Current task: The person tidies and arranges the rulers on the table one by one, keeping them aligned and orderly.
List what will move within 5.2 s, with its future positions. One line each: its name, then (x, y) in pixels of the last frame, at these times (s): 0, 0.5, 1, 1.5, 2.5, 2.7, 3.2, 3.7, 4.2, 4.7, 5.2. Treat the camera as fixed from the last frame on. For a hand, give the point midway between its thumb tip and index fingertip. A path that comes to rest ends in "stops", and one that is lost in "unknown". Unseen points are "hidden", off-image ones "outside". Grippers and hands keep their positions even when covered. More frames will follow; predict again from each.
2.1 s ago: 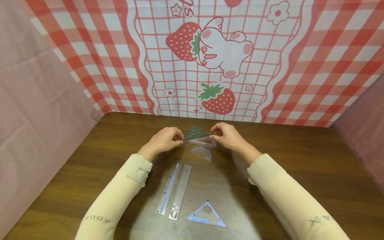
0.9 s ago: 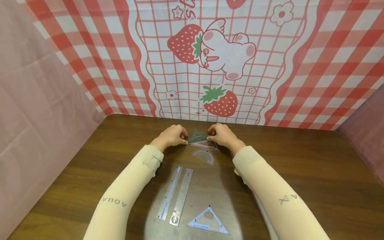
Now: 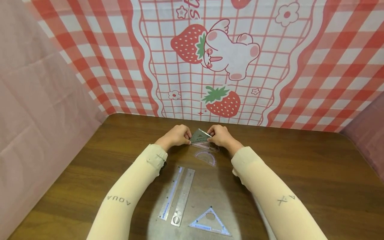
green transparent set square: (200, 137) (200, 137) (202, 137) (203, 137) (203, 139) (204, 141) (206, 143) (207, 147) (210, 152) (211, 156) (215, 160)
left hand: (194, 140) (194, 140) (194, 141) (195, 139) (196, 142) (196, 143) (198, 146) (198, 149) (201, 153) (203, 157) (206, 161)
right hand: (211, 136) (213, 136) (213, 136) (213, 136) (215, 138) (216, 139) (217, 143) (219, 147) (222, 152) (225, 155) (229, 160)

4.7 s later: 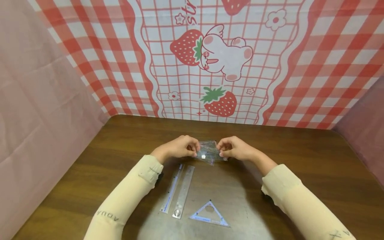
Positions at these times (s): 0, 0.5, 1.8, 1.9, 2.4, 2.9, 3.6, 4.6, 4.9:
green transparent set square: (209, 153) (213, 156) (221, 164) (223, 165) (228, 171) (232, 177) (239, 188) (250, 198) (253, 202)
left hand: (201, 154) (205, 157) (212, 165) (212, 166) (216, 171) (219, 178) (226, 188) (236, 197) (238, 200)
right hand: (222, 152) (226, 156) (235, 165) (235, 166) (240, 172) (244, 178) (252, 188) (263, 197) (267, 200)

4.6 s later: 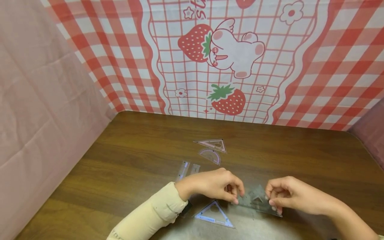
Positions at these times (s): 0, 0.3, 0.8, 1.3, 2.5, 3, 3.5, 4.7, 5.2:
green transparent set square: (257, 201) (261, 205) (263, 213) (263, 218) (264, 224) stops
left hand: (243, 199) (245, 202) (248, 210) (247, 215) (247, 220) stops
right hand: (272, 201) (276, 203) (280, 211) (279, 216) (282, 222) (281, 222) (280, 221) (276, 219) (276, 219)

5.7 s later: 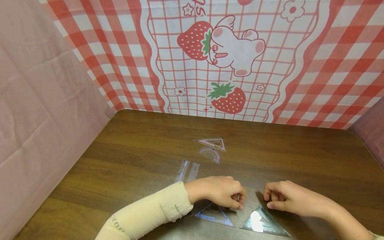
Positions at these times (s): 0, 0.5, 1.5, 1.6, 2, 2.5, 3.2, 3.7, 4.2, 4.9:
left hand: (243, 208) (234, 195) (220, 161) (219, 160) (216, 152) (209, 147) (203, 140) stops
right hand: (269, 203) (260, 182) (247, 164) (246, 163) (240, 157) (236, 149) (228, 143) stops

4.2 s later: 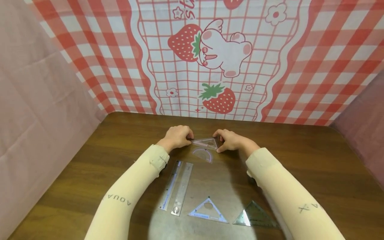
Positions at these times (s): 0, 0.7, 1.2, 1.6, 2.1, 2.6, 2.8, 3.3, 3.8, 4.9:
pink transparent set square: (208, 143) (209, 142) (208, 141) (208, 141) (211, 142) (216, 144) (217, 144) (221, 147) (228, 152) (239, 161)
left hand: (195, 140) (195, 142) (194, 141) (195, 143) (197, 144) (201, 145) (202, 146) (205, 149) (210, 153) (220, 163)
right hand: (218, 143) (218, 142) (218, 139) (219, 138) (221, 139) (225, 141) (227, 140) (231, 142) (237, 147) (247, 156)

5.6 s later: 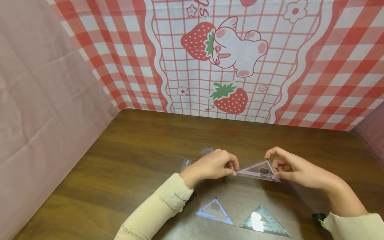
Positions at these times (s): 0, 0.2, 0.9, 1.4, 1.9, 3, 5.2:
pink transparent set square: (262, 171) (266, 172) (280, 181) (292, 189) (301, 196) (320, 212) (335, 236)
left hand: (240, 172) (243, 173) (255, 181) (266, 189) (275, 197) (293, 213) unknown
right hand: (272, 165) (276, 166) (290, 174) (303, 182) (313, 188) (332, 203) (346, 222)

